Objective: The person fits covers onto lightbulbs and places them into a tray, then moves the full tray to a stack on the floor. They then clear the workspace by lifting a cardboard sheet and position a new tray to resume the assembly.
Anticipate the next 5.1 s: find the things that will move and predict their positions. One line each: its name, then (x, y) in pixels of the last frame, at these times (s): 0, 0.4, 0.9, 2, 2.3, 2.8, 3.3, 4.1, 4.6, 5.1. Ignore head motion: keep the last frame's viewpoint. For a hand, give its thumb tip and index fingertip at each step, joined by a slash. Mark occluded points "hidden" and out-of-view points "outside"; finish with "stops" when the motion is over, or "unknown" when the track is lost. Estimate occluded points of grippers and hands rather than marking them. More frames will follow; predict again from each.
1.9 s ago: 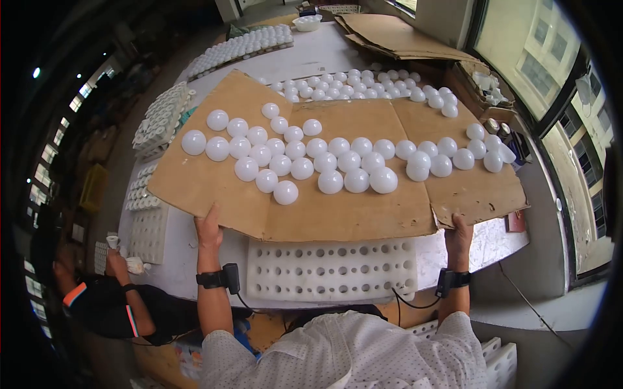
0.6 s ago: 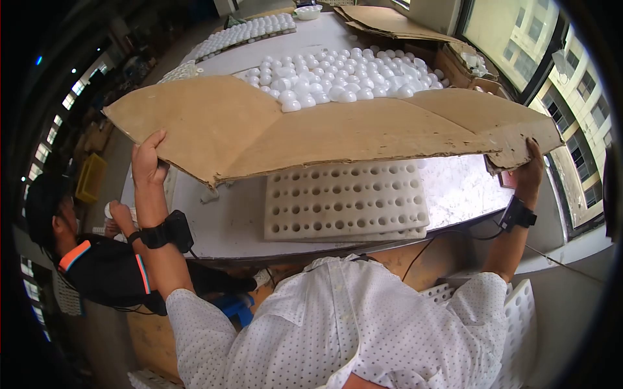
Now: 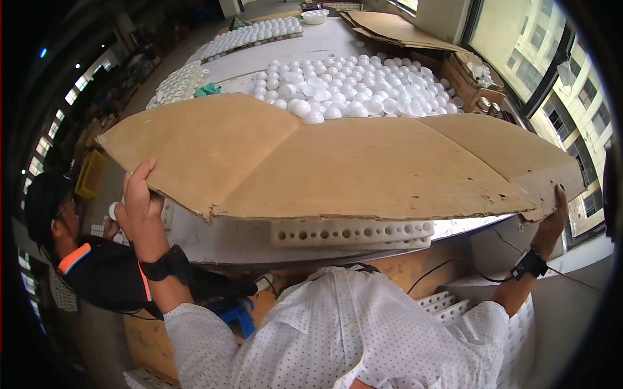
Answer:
large cardboard sheet: (346, 167) (345, 184) (348, 178) (439, 28) (431, 27) hidden hidden hidden hidden hidden
white foam tray with holes: (350, 232) (350, 232) (350, 232) (350, 232) (350, 232) (345, 210) stops
blue stool with cardboard seat: hidden hidden hidden hidden hidden hidden (396, 283) (364, 339) (359, 319) hidden
left hand: (153, 155)/(152, 146) (145, 176)/(145, 165) (145, 178)/(147, 168) outside (299, 115)/(291, 109) (271, 219)/(266, 226) (272, 219)/(271, 228) (249, 229)/(253, 229) (258, 227)/(263, 231) (254, 227)/(259, 232)
right hand: (556, 186)/(550, 176) (561, 206)/(555, 197) (565, 212)/(558, 201) (537, 132)/(546, 135) (453, 55)/(458, 48) (426, 208)/(430, 202) (429, 225)/(433, 215) (377, 361)/(374, 367) (357, 337)/(369, 348) (391, 321)/(390, 322)

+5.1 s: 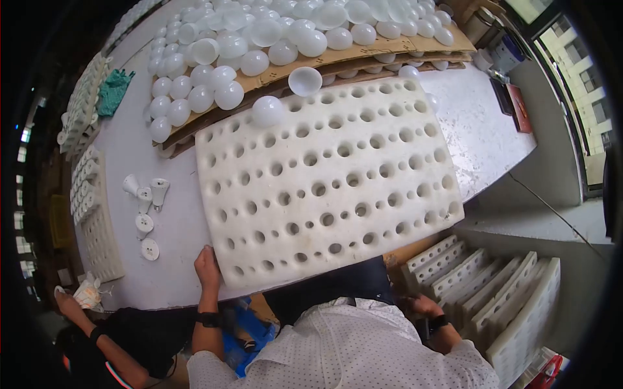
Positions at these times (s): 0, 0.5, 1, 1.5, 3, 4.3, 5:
white foam tray with holes: (326, 175) (311, 172) (301, 175) (270, 166) stops
LED bulb base: (150, 250) (150, 250) (150, 250) (154, 250) (245, 276) (192, 207) (174, 154)
white dome bulb cover: (431, 103) (431, 103) (430, 103) (445, 84) (247, 266) (187, 189) (163, 141)
LED bulb base: hidden hidden hidden hidden hidden (133, 275) (143, 252)
left hand: (206, 246)/(216, 247) (217, 270)/(216, 257) (208, 273)/(211, 262) (152, 257)/(139, 244) (252, 304)/(243, 282) (185, 277)/(178, 263) (155, 260)/(137, 248)
right hand: (412, 300)/(410, 298) (437, 170)/(425, 160) (431, 113)/(435, 89) (454, 87)/(442, 77) (265, 296)/(221, 267) (191, 223)/(164, 194) (151, 124)/(144, 120)

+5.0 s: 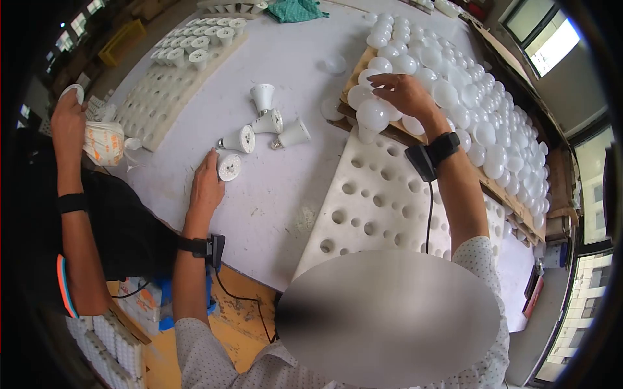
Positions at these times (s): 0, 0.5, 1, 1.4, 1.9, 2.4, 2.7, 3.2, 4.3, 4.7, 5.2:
LED bulb base: (228, 165) (248, 174) (232, 202) (297, 236) (317, 281) (321, 293) (322, 306) (325, 306) (401, 314) (411, 127) (352, 148)
white dome bulb cover: hidden (393, 107) (391, 104) (398, 161) (357, 254) (350, 279) (349, 297) (346, 306) (467, 310) (460, 112) (412, 126)
left hand: (220, 179)/(214, 151) (241, 188)/(235, 161) (241, 218)/(227, 198) (306, 256)/(303, 222) (333, 297)/(330, 268) (334, 308)/(326, 284) (335, 318)/(327, 296) (344, 317)/(330, 296) (454, 335)/(453, 297) (449, 308)/(440, 318) (394, 307)/(386, 313)
right hand: (379, 91)/(372, 79) (371, 100)/(355, 81) (387, 116)/(375, 93) (412, 172)/(391, 126) (356, 283)/(342, 231) (347, 306)/(325, 262) (342, 321)/(321, 285) (339, 320)/(323, 292) (470, 345)/(494, 253) (438, 137)/(439, 90) (356, 160)/(346, 134)

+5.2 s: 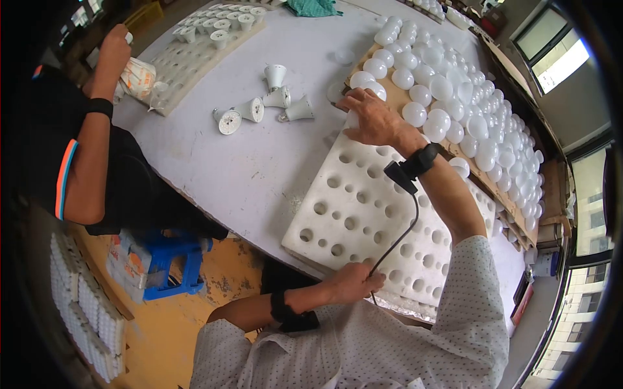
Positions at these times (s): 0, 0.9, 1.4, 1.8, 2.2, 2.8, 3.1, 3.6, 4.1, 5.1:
LED bulb base: (351, 121) (357, 133) stops
white dome bulb cover: (401, 92) (361, 115) stops
LED bulb base: (298, 111) (308, 112) (332, 197) (366, 238) (363, 247) (367, 260) (373, 251) (367, 238) (367, 205) hidden
white dome bulb cover: hidden (438, 164) (411, 196) (401, 226) (389, 242) (388, 258) (392, 248) (385, 232) (386, 191) (335, 164)
white dome bulb cover: hidden hidden hidden hidden hidden hidden hidden hidden (438, 130) (411, 112)
left hand: (382, 278)/(373, 285) (309, 124)/(302, 109) (335, 216)/(339, 194) (376, 260)/(372, 239) (371, 269)/(362, 246) (379, 279)/(365, 254) (387, 271)/(369, 254) (383, 242)/(374, 247) (352, 210)/(365, 221) (200, 151)/(201, 131)
right hand: (354, 131)/(347, 107) (444, 168)/(437, 144) (417, 214)/(404, 175) (404, 246)/(392, 205) (382, 270)/(374, 222) (375, 274)/(372, 248) (380, 267)/(376, 241) (375, 255)/(377, 216) (373, 211)/(389, 162) (409, 126)/(409, 97)

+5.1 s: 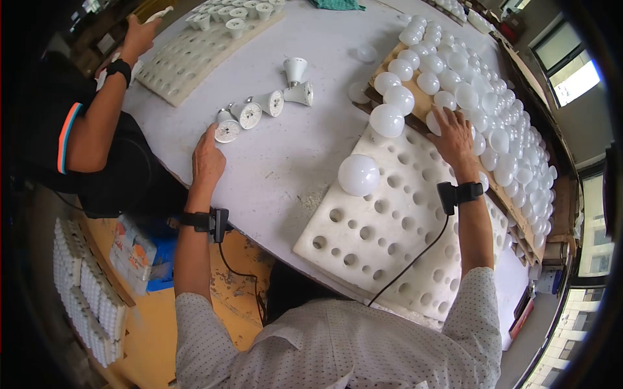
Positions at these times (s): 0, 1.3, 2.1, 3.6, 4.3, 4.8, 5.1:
LED bulb base: (227, 130) (359, 257) (358, 272) hidden hidden hidden hidden
white dome bulb cover: (438, 121) (407, 259) (382, 275) (339, 210) stops
LED bulb base: (247, 115) (247, 115) (247, 115) (247, 115) (242, 144) (360, 276) (369, 280)
white dome bulb cover: hidden hidden hidden (469, 149) (462, 137) (437, 237) (416, 279)
left hand: (212, 147)/(214, 125) (359, 282)/(363, 259) (363, 290)/(355, 268) (233, 130)/(237, 104) (247, 158)/(238, 141) (360, 298)/(368, 267) (375, 304)/(379, 272)
right hand: (433, 135)/(436, 105) (402, 278)/(393, 230) (369, 295)/(364, 256) (349, 234)/(333, 213) (465, 130)/(482, 120) (447, 249)/(429, 195) (408, 292)/(399, 236)

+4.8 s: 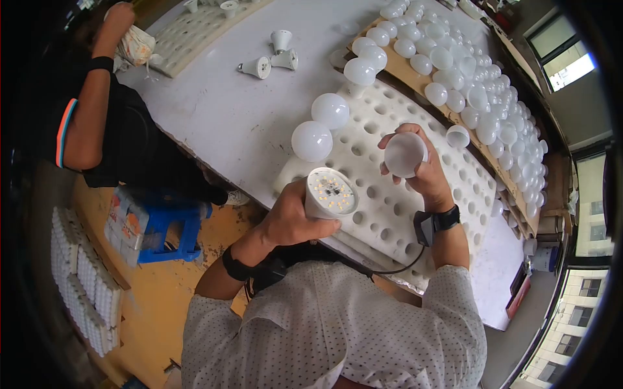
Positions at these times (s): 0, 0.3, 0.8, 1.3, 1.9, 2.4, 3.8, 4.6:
LED bulb base: (329, 194) (340, 200) (331, 201) (330, 213) (334, 212) (390, 87) (396, 92) (396, 92)
white dome bulb cover: (405, 155) (383, 184) (366, 200) (351, 213) (353, 212) (398, 70) (404, 76) (404, 76)
LED bulb base: hidden hidden hidden (245, 78) (245, 78) (245, 78) (284, 182) (334, 214)
white dome bulb cover: hidden hidden hidden hidden hidden hidden (393, 163) (362, 211)
left hand: (332, 222)/(340, 190) (349, 231)/(353, 200) (342, 229)/(342, 199) (338, 238)/(328, 210) (349, 234)/(340, 217) (242, 117)/(242, 104) (288, 205)/(292, 167) (338, 239)/(337, 202)
right hand: (418, 168)/(398, 126) (381, 213)/(368, 158) unknown

